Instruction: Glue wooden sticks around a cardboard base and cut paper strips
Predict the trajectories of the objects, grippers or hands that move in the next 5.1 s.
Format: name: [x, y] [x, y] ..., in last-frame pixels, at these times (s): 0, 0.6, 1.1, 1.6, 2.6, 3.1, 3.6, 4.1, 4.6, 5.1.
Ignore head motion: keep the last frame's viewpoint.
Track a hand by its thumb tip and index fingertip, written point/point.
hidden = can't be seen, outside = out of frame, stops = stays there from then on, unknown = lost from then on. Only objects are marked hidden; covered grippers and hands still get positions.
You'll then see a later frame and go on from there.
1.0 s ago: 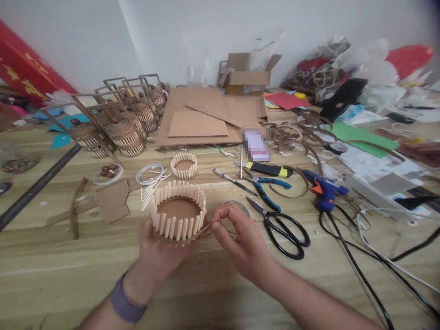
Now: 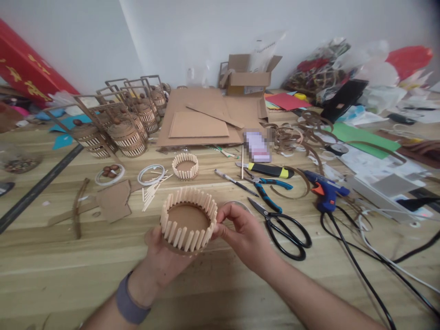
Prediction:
cardboard base ringed with wooden sticks: [188, 221] [200, 211] [197, 217] [201, 232] [210, 183] stops
brown paper strip: hidden hidden hidden hidden hidden hidden hidden hidden [364, 123] [326, 146]
left hand: [157, 223]/[192, 208] [205, 239]/[203, 200] [192, 253]/[209, 205] [185, 269]/[209, 212] [200, 218]/[199, 213] [206, 233]/[209, 238] [193, 219]/[198, 217] [199, 221]/[204, 222] [200, 221]/[205, 222] [201, 224]/[207, 219]
right hand: [208, 222]/[216, 224] [204, 241]/[201, 205] [219, 236]/[216, 210] [224, 219]/[226, 217] [209, 197]/[206, 198] [220, 199]/[215, 192] [275, 169]/[272, 171] [312, 156]/[316, 152] [377, 120]/[382, 107] unknown

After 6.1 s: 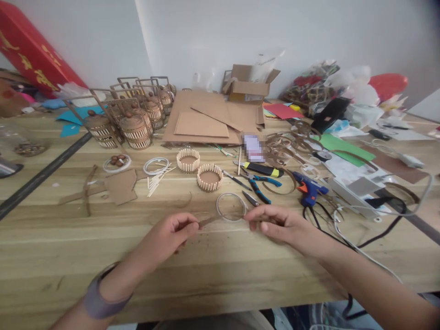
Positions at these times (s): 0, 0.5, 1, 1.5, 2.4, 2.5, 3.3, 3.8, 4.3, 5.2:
brown paper strip: [230, 215] [235, 244] [234, 246] [237, 268] [241, 247] stops
left hand: [200, 224]/[198, 234] [175, 240]/[177, 244] [153, 239]/[155, 241] [223, 271]/[228, 275] [182, 231]/[179, 243] [172, 234]/[171, 245] [186, 251]/[193, 260] [181, 252]/[189, 263] [181, 255]/[191, 263] [184, 253]/[187, 262]
right hand: [254, 222]/[243, 221] [258, 238]/[256, 243] [258, 240]/[263, 246] [242, 258]/[242, 268] [243, 246]/[262, 270] [242, 248]/[262, 268] [243, 247]/[261, 261] [245, 247]/[265, 262] [245, 246]/[264, 262] [248, 247]/[265, 260]

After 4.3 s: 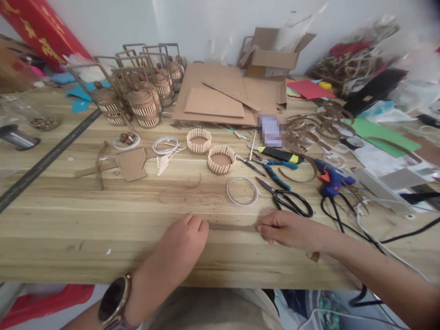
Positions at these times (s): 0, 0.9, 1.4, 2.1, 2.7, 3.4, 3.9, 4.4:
brown paper strip: [249, 228] [250, 230] [250, 230] [262, 228] [280, 231] [284, 233] [217, 235] [219, 233]
thin roll of white double-sided tape: [243, 191] [243, 191] [243, 191] [235, 191] [201, 271] [240, 250] [242, 239] [255, 223]
left hand: [190, 232]/[199, 240] [193, 231]/[196, 239] [196, 252]/[212, 237] [217, 249]/[221, 244] [211, 243]/[220, 235] [213, 237]/[216, 245] [212, 239]/[217, 235] [213, 241]/[218, 243]
right hand: [256, 230]/[275, 246] [259, 231]/[277, 245] [259, 233]/[277, 245] [249, 202]/[244, 204] [229, 267]/[223, 266] [230, 228]/[222, 255] [234, 262]/[241, 267] [243, 231]/[242, 237]

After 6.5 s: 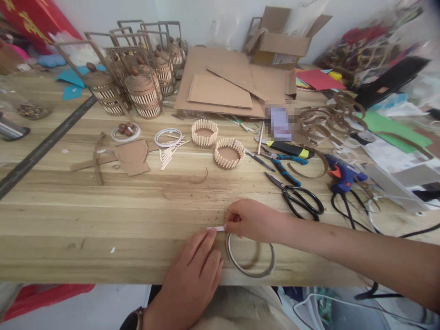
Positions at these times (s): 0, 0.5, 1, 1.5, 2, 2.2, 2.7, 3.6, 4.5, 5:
brown paper strip: [258, 252] [259, 251] [262, 254] [233, 238] [270, 197] [269, 198] [249, 207] [233, 232] [226, 229] [224, 230]
thin roll of white double-sided tape: [250, 253] [252, 253] [253, 250] [260, 253] [247, 236] [257, 225] [272, 188] [251, 202] [261, 246] [257, 243]
left hand: [219, 259]/[220, 252] [219, 255]/[222, 246] [214, 226]/[222, 225] [219, 236]/[219, 246] [218, 221]/[214, 234] [220, 221]/[215, 231] [214, 219]/[209, 232] [212, 251]/[221, 238] [210, 256]/[223, 239] [211, 255]/[222, 235]
right hand: [228, 226]/[229, 234] [231, 227]/[239, 238] [232, 226]/[238, 238] [246, 238]/[238, 244] [240, 240]/[223, 230] [241, 241]/[222, 230] [267, 212]/[251, 187] [247, 221]/[229, 204] [238, 232]/[231, 237] [236, 230]/[229, 232]

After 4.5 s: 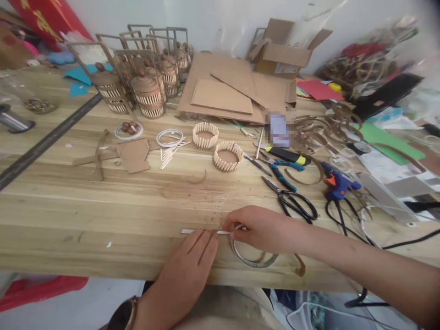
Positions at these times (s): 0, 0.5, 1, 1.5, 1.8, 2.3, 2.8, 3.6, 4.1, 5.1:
brown paper strip: [221, 230] [220, 231] [222, 232] [227, 232] [228, 232] [229, 232] [230, 231] [216, 185] [228, 223] [224, 218]
thin roll of white double-sided tape: [254, 247] [251, 245] [255, 245] [262, 252] [262, 255] [263, 260] [261, 258] [255, 221] [251, 200] [291, 180]
left hand: [204, 255]/[218, 239] [205, 255]/[217, 236] [207, 253]/[217, 236] [206, 253]/[216, 235] [206, 253]/[216, 234] [211, 245]/[221, 232] [222, 231]/[222, 239] [198, 205]/[195, 218] [204, 222]/[208, 224] [198, 236]/[199, 241]
right hand: [233, 233]/[226, 237] [231, 231]/[224, 233] [229, 231]/[226, 228] [236, 232]/[237, 241] [239, 235]/[240, 241] [238, 238]/[247, 248] [239, 232]/[238, 237] [249, 254]/[246, 264] [245, 220]/[226, 193] [287, 189]/[273, 177]

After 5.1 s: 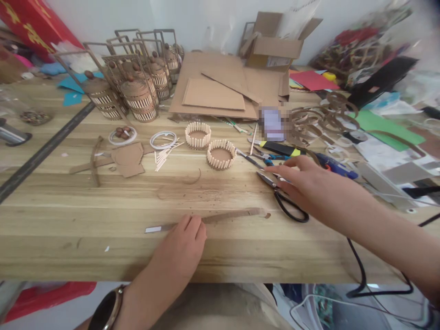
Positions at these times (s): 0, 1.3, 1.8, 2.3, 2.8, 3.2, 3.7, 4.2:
brown paper strip: [220, 216] [208, 219] [214, 217] [210, 219] [209, 219] [215, 218] [215, 218] [219, 216]
thin roll of white double-sided tape: [283, 174] [245, 236] [255, 241] [260, 220] [252, 216] [251, 216] [251, 217] hidden
left hand: [194, 235]/[196, 240] [198, 232]/[206, 233] [204, 234]/[207, 233] [203, 240]/[208, 224] [203, 239]/[208, 223] [207, 240]/[211, 219] [209, 243]/[210, 220] [214, 217]/[218, 217]
right hand: [280, 183]/[266, 173] [215, 224]/[214, 233] [226, 233]/[235, 238] [231, 217]/[242, 220] [224, 217]/[238, 219] [225, 217]/[237, 219] [226, 214]/[232, 216] [228, 210]/[232, 218]

